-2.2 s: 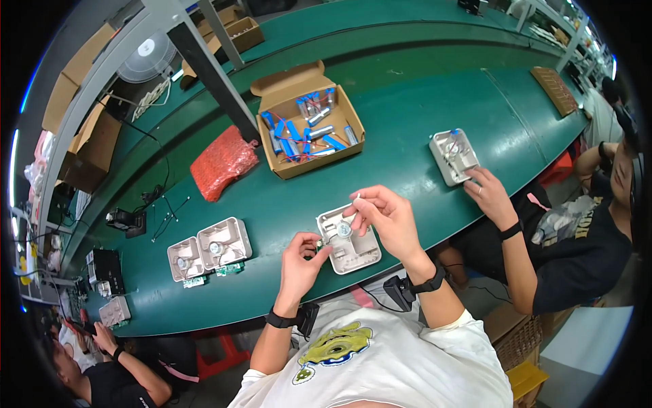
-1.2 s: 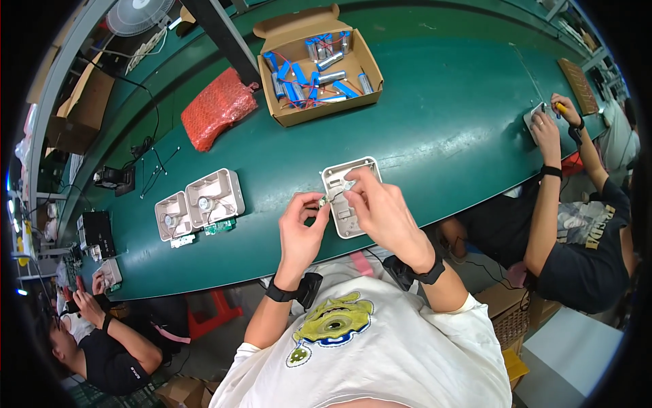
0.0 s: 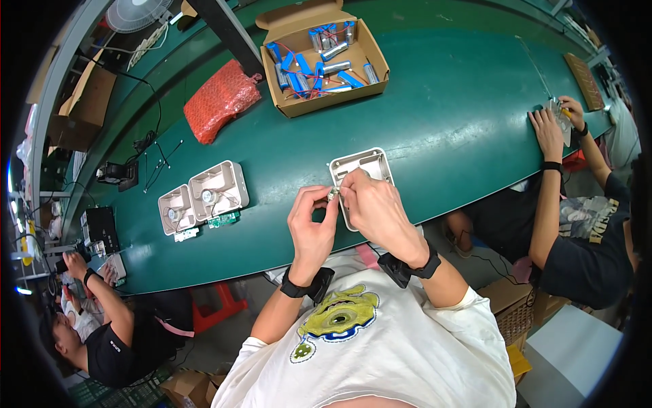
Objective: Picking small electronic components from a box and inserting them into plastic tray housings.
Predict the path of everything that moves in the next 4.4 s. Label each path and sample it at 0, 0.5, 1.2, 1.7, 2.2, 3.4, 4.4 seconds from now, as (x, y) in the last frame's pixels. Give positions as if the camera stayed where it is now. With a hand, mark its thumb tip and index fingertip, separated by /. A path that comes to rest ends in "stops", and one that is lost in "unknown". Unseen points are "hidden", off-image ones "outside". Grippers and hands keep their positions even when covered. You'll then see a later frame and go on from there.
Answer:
blue battery with wire lead: hidden hidden hidden hidden (330, 69) (372, 170) (362, 179)
small green circuit board: (331, 195) (332, 194) (333, 194) (328, 195) (328, 185) stops
left hand: (335, 199)/(330, 191) (334, 200)/(330, 191) (333, 199)/(330, 188) (331, 199)/(327, 189) (331, 192)/(327, 180) stops
right hand: (348, 189)/(351, 187) (346, 192)/(350, 190) (345, 191)/(348, 189) (345, 192)/(348, 189) (335, 71)/(328, 70) (372, 141)/(364, 139) (360, 157)/(358, 160)

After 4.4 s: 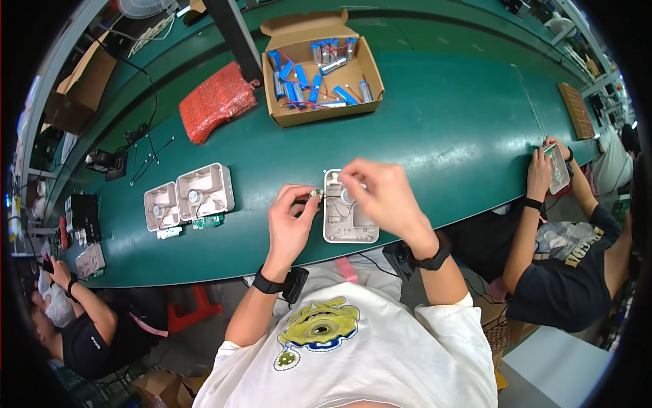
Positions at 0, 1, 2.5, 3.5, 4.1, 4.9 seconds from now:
white plastic housing with speaker: (351, 207) (351, 207) (371, 199) (453, 120) stops
white plastic housing with speaker: (205, 191) (205, 191) (205, 191) (246, 187) (310, 198) (362, 198)
white plastic housing with speaker: (162, 206) (162, 206) (162, 206) (192, 193) (251, 174) (251, 174)
blue battery with wire lead: (347, 195) hidden (390, 188) (459, 105) stops
small green circuit board: (315, 194) (321, 200) hidden hidden (471, 145) (471, 145)
small green circuit board: (209, 221) (209, 221) (209, 221) (244, 217) (292, 228) (330, 179)
small green circuit board: (169, 233) (169, 233) (169, 233) (200, 219) (240, 204) (240, 204)
left hand: (316, 199)/(315, 190) (319, 203)/(317, 193) (325, 231)/(326, 222) (195, 202)/(170, 185) (254, 232)/(247, 221) (333, 186)/(328, 177)
right hand: (347, 173)/(345, 176) (331, 199)/(334, 200) (332, 231)/(349, 192) (313, 220)/(290, 186) (334, 232)/(319, 227) (375, 175)/(370, 168)

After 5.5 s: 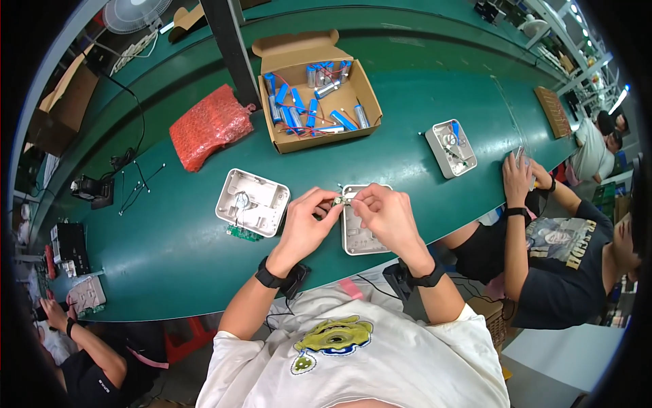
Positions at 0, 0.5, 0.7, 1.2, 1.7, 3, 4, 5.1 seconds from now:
blue battery with wire lead: (343, 120) (343, 120) (343, 120) (343, 120) (343, 120) (385, 196) (372, 196) (376, 197)
right hand: (356, 201)/(359, 202) (354, 202)/(357, 201) (354, 204)/(357, 202) (354, 203)/(355, 203) (353, 113)/(352, 106) (389, 202)/(389, 195) (379, 178)/(368, 176) (349, 210)/(351, 210)

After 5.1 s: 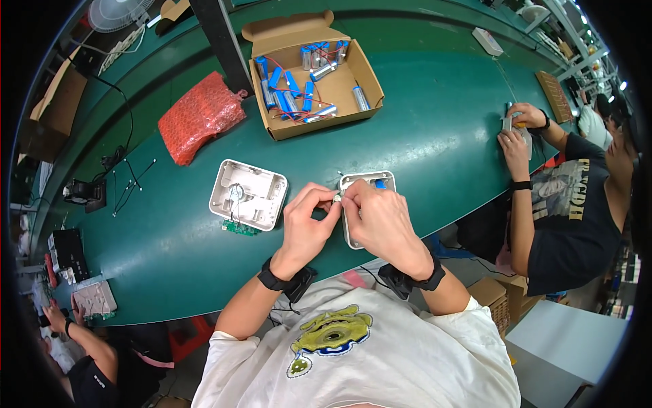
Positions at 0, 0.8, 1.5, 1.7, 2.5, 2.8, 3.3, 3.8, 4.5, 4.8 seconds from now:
white plastic housing with speaker: (368, 209) (368, 209) (395, 174) (416, 148) (422, 142) stops
white plastic housing with speaker: (248, 195) (248, 195) (248, 195) (248, 195) (340, 205) (357, 208) stops
blue battery with wire lead: (379, 185) (374, 186) (400, 153) (419, 125) (424, 119) stops
small green circuit board: (335, 199) (337, 222) (399, 198) (418, 165) (423, 160) stops
small green circuit board: (239, 227) (239, 227) (239, 227) (239, 227) (309, 215) (319, 206) (324, 209) (327, 209) (327, 208) (330, 204)
left hand: (337, 203)/(335, 194) (332, 202)/(327, 197) (312, 236)/(309, 215) (208, 204)/(201, 190) (306, 176)/(305, 165) (318, 207)/(317, 195) (328, 208)/(326, 197) (328, 206)/(328, 194) (330, 205)/(329, 195) (332, 209)/(329, 201)
right hand: (351, 199)/(353, 199) (370, 244)/(396, 200) (392, 211)/(415, 164) (415, 182)/(438, 142) (340, 216)/(343, 205) (358, 185)/(357, 182) (367, 173)/(364, 170) (365, 213)/(360, 213) (352, 206)/(354, 199) (346, 200)/(347, 195)

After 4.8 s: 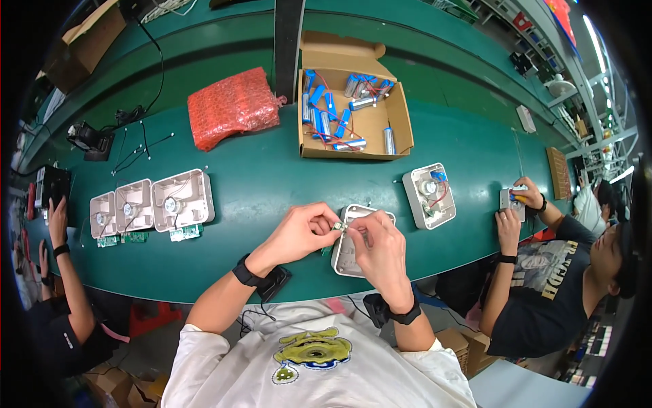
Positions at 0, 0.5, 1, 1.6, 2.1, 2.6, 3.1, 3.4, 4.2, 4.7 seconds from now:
blue battery with wire lead: (342, 123) (342, 123) (342, 123) (342, 123) (340, 128) (390, 234) (377, 220) (378, 219) hidden hidden
small green circuit board: (334, 230) (339, 228) (340, 228) (333, 216) (330, 222) (333, 223) (330, 223) (329, 223) (331, 222) (334, 221)
right hand: (352, 231)/(355, 226) (355, 231)/(357, 228) (356, 229)/(357, 227) (382, 142)/(382, 135) (373, 122)/(372, 123) (412, 215)/(408, 217) (395, 213)/(396, 210) (375, 200)/(376, 194) (372, 194)/(369, 189) (353, 226)/(354, 223)

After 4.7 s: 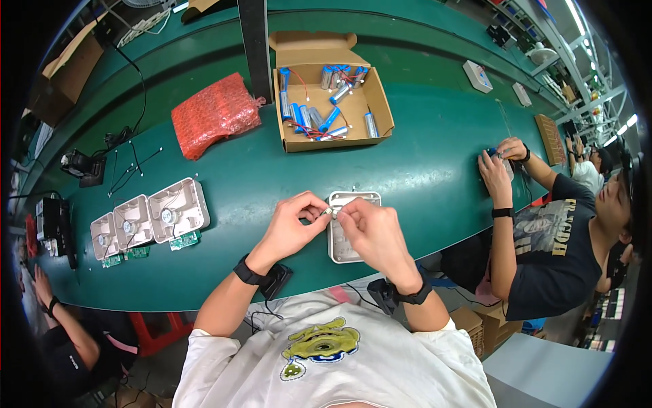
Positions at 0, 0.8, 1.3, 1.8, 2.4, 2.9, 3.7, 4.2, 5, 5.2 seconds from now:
white plastic housing with speaker: (354, 226) (354, 226) (354, 226) (344, 226) (345, 233) (345, 233) (345, 233) (340, 233) (420, 152) (428, 154)
blue battery with wire lead: hidden (368, 209) (371, 211) (381, 225) (381, 225) (381, 225) (365, 225) (356, 213) (422, 138) (430, 137)
small green circuit board: (327, 212) (326, 214) (325, 215) (329, 235) (334, 257) (329, 248) (327, 246) (330, 247) hidden hidden
left hand: (325, 219)/(326, 211) (327, 218)/(324, 213) (326, 220)/(325, 214) (326, 225)/(317, 222) (329, 235)/(325, 232) (322, 229)/(322, 226) (318, 227)/(314, 225) (313, 239)/(313, 240) (117, 233)/(103, 228) (132, 234)/(117, 228)
right hand: (344, 214)/(345, 211) (336, 217)/(340, 220) (338, 214)/(340, 217) (329, 268)/(358, 224) (359, 248)/(364, 229) (349, 248)/(354, 246) (354, 212)/(359, 208) (348, 238)/(354, 211) (417, 171)/(429, 142) (426, 173)/(442, 140)

